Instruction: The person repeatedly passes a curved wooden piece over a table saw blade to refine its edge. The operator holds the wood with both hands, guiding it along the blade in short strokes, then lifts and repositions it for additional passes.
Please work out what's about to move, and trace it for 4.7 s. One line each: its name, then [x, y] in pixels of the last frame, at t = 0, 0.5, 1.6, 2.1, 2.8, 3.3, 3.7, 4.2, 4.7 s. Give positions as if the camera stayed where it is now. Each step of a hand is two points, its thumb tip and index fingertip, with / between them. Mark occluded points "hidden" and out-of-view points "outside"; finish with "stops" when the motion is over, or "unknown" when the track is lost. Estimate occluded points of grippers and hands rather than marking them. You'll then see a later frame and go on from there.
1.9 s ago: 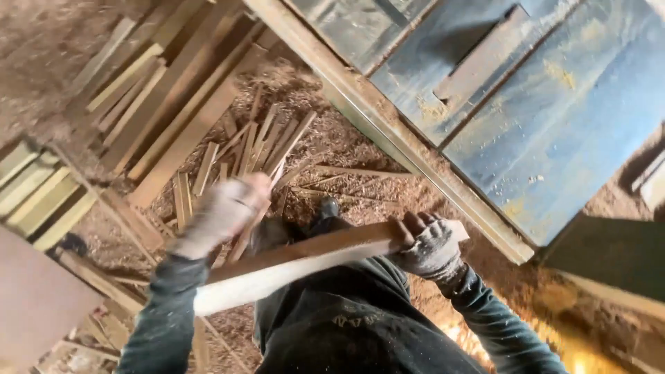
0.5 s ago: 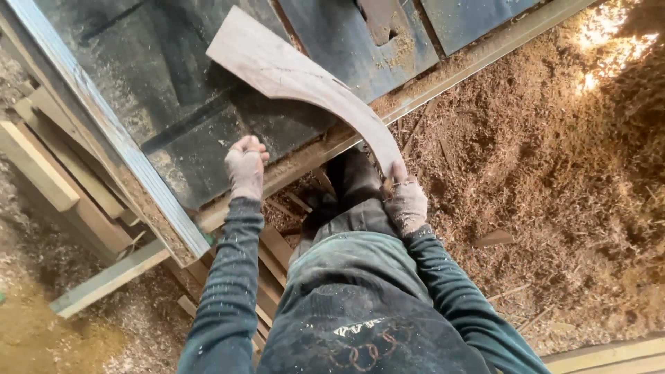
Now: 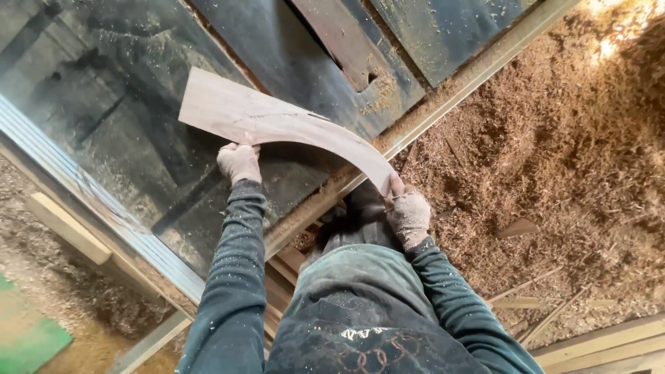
curved wooden piece: [291, 123] [262, 56] [263, 2] [268, 10] [284, 37] [299, 52] [308, 65] [317, 81] [338, 119]
left hand: [248, 141]/[246, 137] [215, 52]/[194, 51] outside outside [245, 17]/[235, 14] [261, 39]/[251, 35] [272, 52]/[263, 49] [282, 65]/[271, 62] [302, 102]/[293, 95]
right hand: [387, 201]/[393, 175] [339, 158]/[351, 125] [293, 120]/[327, 118] [296, 126]/[323, 126] [305, 157]/[335, 158] [318, 176]/[347, 175] [324, 186]/[354, 186] [331, 199]/[359, 201] [339, 233]/[367, 235]

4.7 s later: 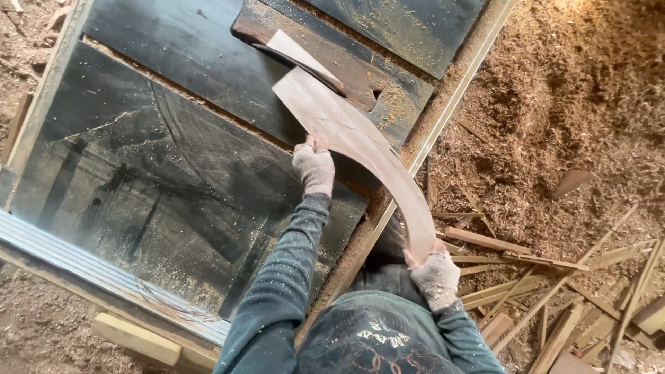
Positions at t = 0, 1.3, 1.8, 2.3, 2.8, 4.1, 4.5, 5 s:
curved wooden piece: [362, 142] [327, 69] [577, 178] [468, 228] [284, 152] [232, 49] [243, 54] [251, 60]
short wooden wedge offcut: [303, 57] [303, 65] [415, 161] [419, 196] stops
left hand: [322, 139]/[310, 137] [293, 294]/[288, 275] [323, 295]/[321, 275] [352, 286]/[355, 279] [266, 159]/[246, 164] [195, 43]/[164, 48] [199, 48]/[167, 51] [215, 53]/[183, 55]
right hand: [405, 253]/[433, 245] [493, 89]/[472, 58] outside [529, 364]/[570, 344] [354, 238]/[382, 209] [288, 145]/[317, 128] [290, 146]/[319, 127] [301, 156]/[330, 138]

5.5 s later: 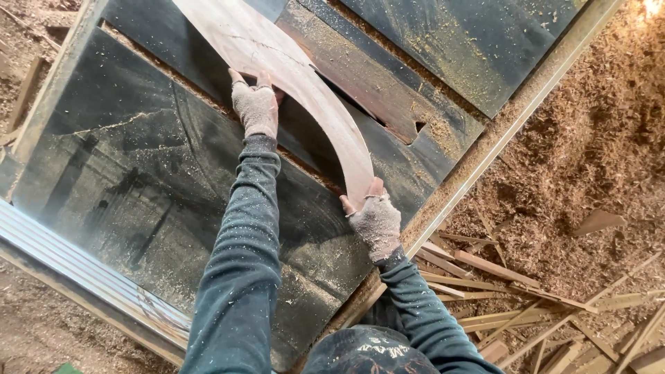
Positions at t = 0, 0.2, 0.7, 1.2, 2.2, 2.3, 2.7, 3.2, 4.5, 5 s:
curved wooden piece: [298, 81] [303, 87] [321, 100] [336, 111] [361, 131] [362, 133] [368, 138] [375, 145] [372, 233] [337, 276]
long thin wooden offcut: hidden hidden hidden hidden [351, 96] [352, 97] [356, 98] [361, 102] stops
left hand: [263, 73]/[227, 71] [270, 79]/[236, 76] [289, 93]/[259, 89] [306, 105]/[276, 99] [335, 126]/[302, 117] [337, 127]/[304, 119] [344, 131]/[311, 123] [351, 138]/[318, 130] [371, 240]/[347, 239] [327, 275]/[324, 290]
right hand: [343, 197]/[377, 179] [346, 203]/[380, 187] [360, 218]/[394, 204] [374, 231]/[409, 215] [396, 250]/[429, 233] [397, 251]/[431, 235] [400, 256]/[434, 241] [407, 261]/[440, 248] [432, 338]/[463, 313] [449, 203]/[451, 198]

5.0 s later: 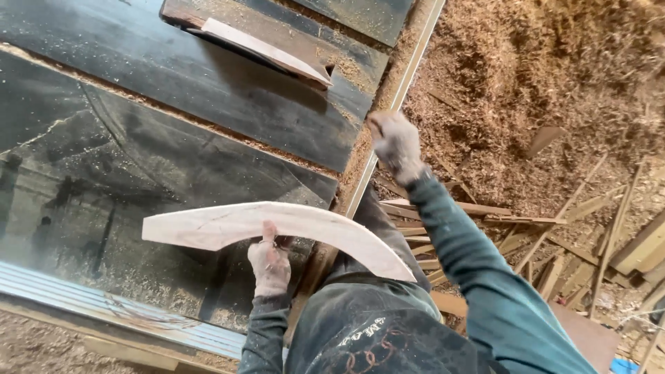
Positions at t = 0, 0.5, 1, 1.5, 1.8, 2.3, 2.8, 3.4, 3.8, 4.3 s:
curved wooden piece: [281, 219] [270, 229] [243, 191] [222, 126] [214, 105] [183, 59] [178, 43] [177, 35] stops
long thin wooden offcut: [265, 50] [280, 49] [444, 139] [469, 181] stops
left hand: [268, 218]/[273, 236] [258, 229]/[262, 241] [233, 203]/[239, 208] [203, 143]/[219, 151] [193, 117]/[193, 120] [159, 66]/[158, 76] [152, 48]/[161, 64] [150, 36]/[159, 53] [151, 33]/[155, 45] [153, 31]/[153, 45]
right hand: [371, 129]/[371, 124] [347, 83]/[349, 87] [443, 187]/[469, 169] [328, 200]/[342, 164] [306, 184]/[328, 149] [268, 149]/[301, 124] [269, 133]/[299, 109] [271, 126]/[300, 106] [270, 125]/[298, 108] [270, 129]/[297, 115]

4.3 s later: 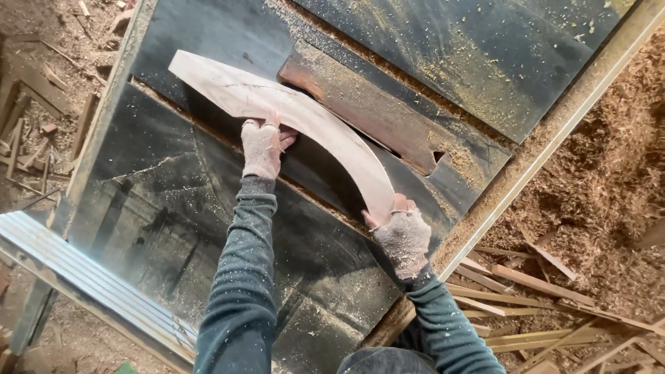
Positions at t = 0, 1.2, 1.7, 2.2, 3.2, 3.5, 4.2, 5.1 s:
curved wooden piece: [295, 110] [290, 106] [278, 98] [295, 109] [295, 108] [299, 111] [300, 113] [304, 114]
left hand: [272, 108]/[267, 114] [272, 106]/[267, 112] [256, 96]/[252, 102] [275, 106]/[272, 115] [276, 106]/[273, 116] [280, 109]/[277, 119] stops
right hand: [362, 216]/[394, 205] [359, 220]/[393, 204] [345, 209]/[377, 197] [359, 220]/[392, 209] stops

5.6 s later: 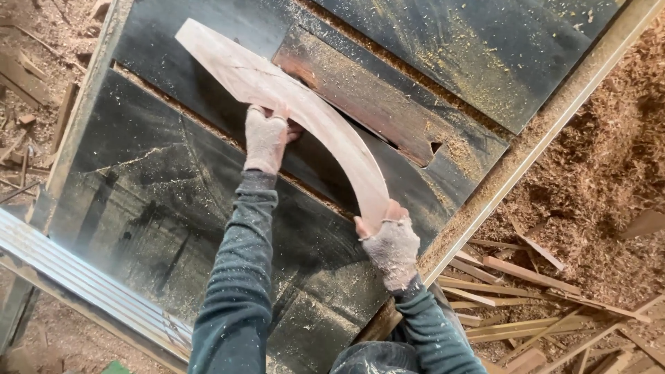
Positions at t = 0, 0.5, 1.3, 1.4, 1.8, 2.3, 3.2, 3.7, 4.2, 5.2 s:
curved wooden piece: [302, 105] [284, 94] [290, 103] [295, 103] [297, 106] [299, 106] [314, 118] [322, 125] [345, 141] [373, 161]
left hand: [281, 102]/[275, 108] [266, 92]/[262, 99] [267, 93]/[264, 102] [276, 97]/[272, 108] [277, 99]/[274, 109] [278, 98]/[275, 109] [290, 111]/[285, 120] [305, 118]/[299, 126] [329, 136]/[322, 143] [358, 158]/[346, 166]
right hand: [355, 220]/[387, 205] [341, 211]/[375, 195] [339, 218]/[374, 200] [344, 223]/[380, 206] [346, 222]/[380, 207] [347, 224]/[381, 209] [355, 234]/[389, 223] [363, 243]/[397, 233] [381, 259]/[416, 250] [404, 276]/[440, 271]

